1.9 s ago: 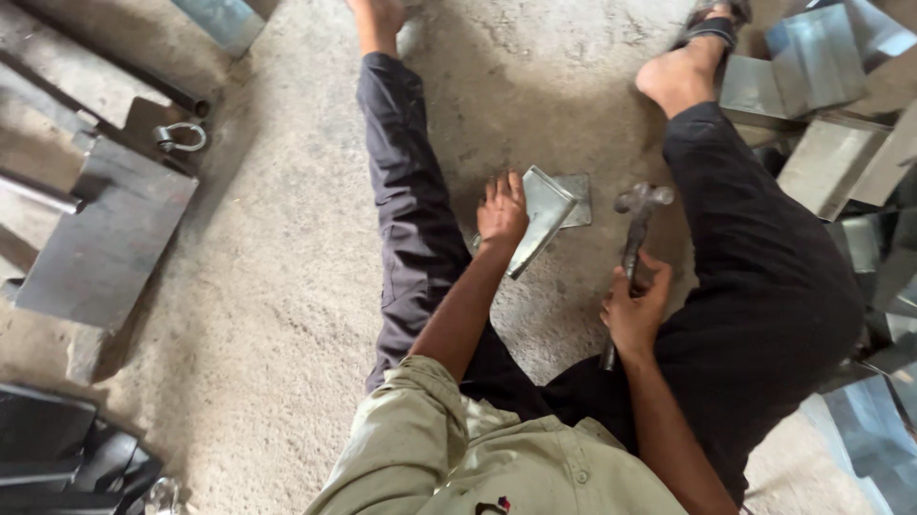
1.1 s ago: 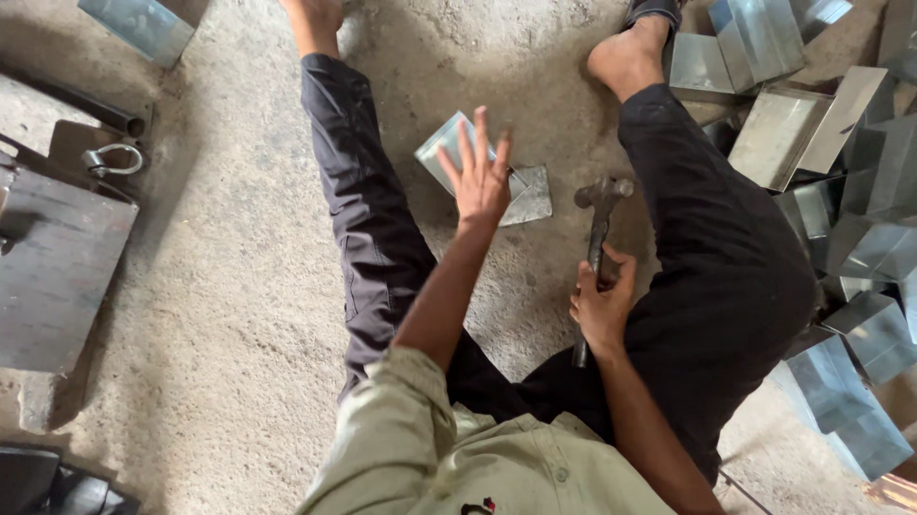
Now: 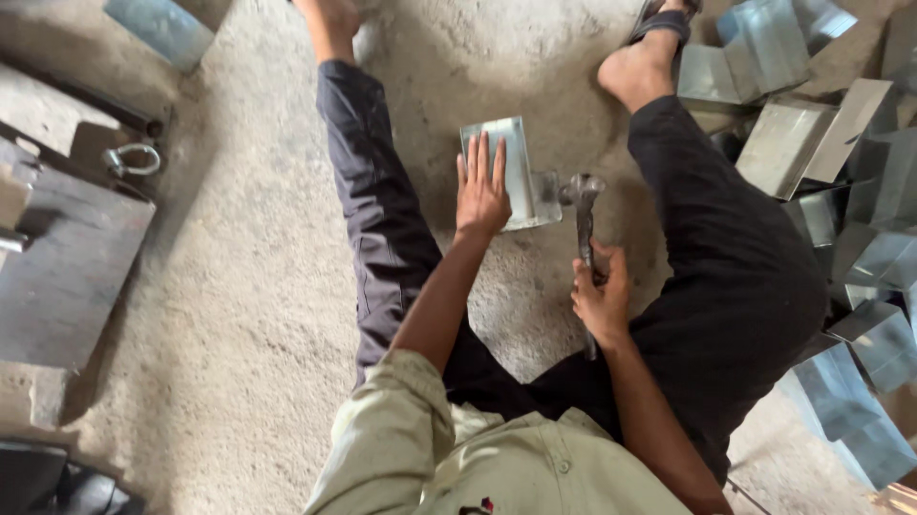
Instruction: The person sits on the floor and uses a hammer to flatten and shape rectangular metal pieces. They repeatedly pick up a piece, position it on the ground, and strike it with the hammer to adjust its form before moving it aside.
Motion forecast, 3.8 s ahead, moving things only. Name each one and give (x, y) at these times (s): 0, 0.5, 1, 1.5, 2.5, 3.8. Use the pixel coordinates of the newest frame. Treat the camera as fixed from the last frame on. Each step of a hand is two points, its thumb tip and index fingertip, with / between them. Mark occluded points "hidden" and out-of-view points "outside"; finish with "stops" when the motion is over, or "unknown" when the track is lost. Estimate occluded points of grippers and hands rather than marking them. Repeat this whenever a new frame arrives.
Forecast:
ball-peen hammer: (586, 246) (591, 246) (598, 254) (595, 245) (612, 234) (602, 258)
shallow rectangular sheet-metal tray: (497, 172) (500, 204) (491, 206) (491, 195) (499, 185) (491, 203)
left hand: (495, 191)/(497, 140) (535, 203)/(489, 171) (531, 225)/(508, 147) (536, 224)/(527, 148) (528, 230)/(547, 154) (533, 173)/(518, 186)
right hand: (578, 266)/(586, 250) (581, 257)/(594, 239) (587, 262)/(600, 245) (580, 268)/(602, 238) (600, 271)/(621, 239) (593, 278)/(614, 245)

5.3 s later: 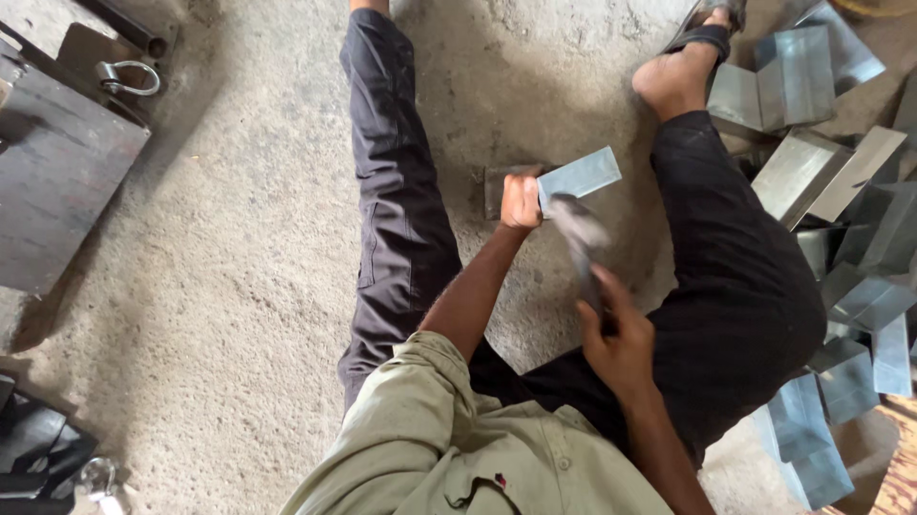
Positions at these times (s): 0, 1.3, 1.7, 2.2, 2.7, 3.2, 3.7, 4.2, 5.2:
ball-peen hammer: (585, 262) (614, 253) (606, 260) (606, 267) (578, 265) (561, 262) (596, 259) (574, 255) (582, 240)
shallow rectangular sheet-metal tray: (573, 179) (512, 172) (517, 169) (549, 166) (531, 165) (530, 160) (524, 167) (514, 170) hidden
left hand: (537, 180)/(545, 175) (532, 195)/(554, 185) (548, 191)/(541, 161) (523, 202)/(543, 148) (497, 177)/(498, 136) (493, 164)/(494, 128) (495, 171)/(491, 142) (488, 159)/(476, 151) (486, 185)/(492, 179)
right hand: (592, 310)/(613, 281) (598, 273)/(618, 249) (592, 279)/(612, 251) (593, 284)/(613, 255) (572, 297)/(591, 265) (555, 289)/(572, 259) (580, 273)/(599, 247) (564, 260)/(579, 244) (576, 236)/(590, 227)

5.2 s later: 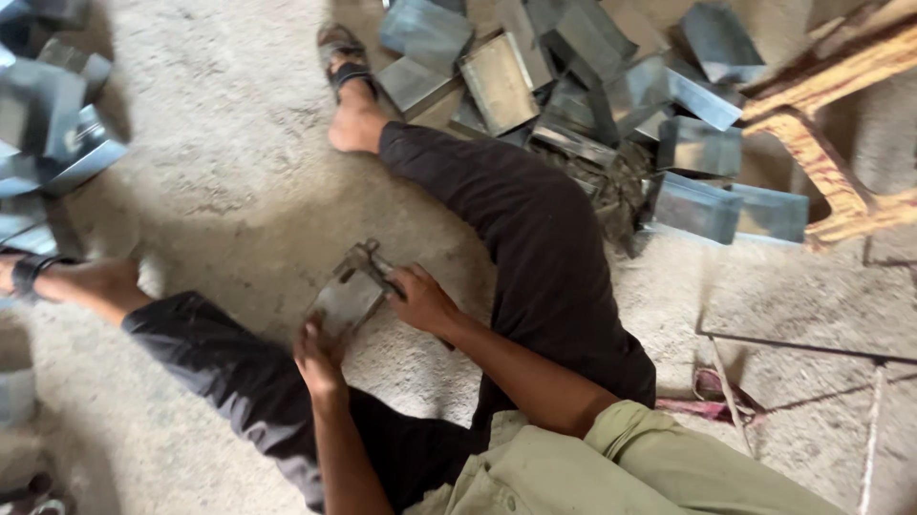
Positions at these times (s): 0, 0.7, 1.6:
rectangular galvanized metal piece: hidden (549, 186) (575, 102)
left hand: (300, 325)/(309, 311) (339, 328)/(346, 318) (328, 322)/(337, 304)
right hand: (385, 291)/(388, 274) (544, 236)/(548, 223) (570, 180)/(573, 163)

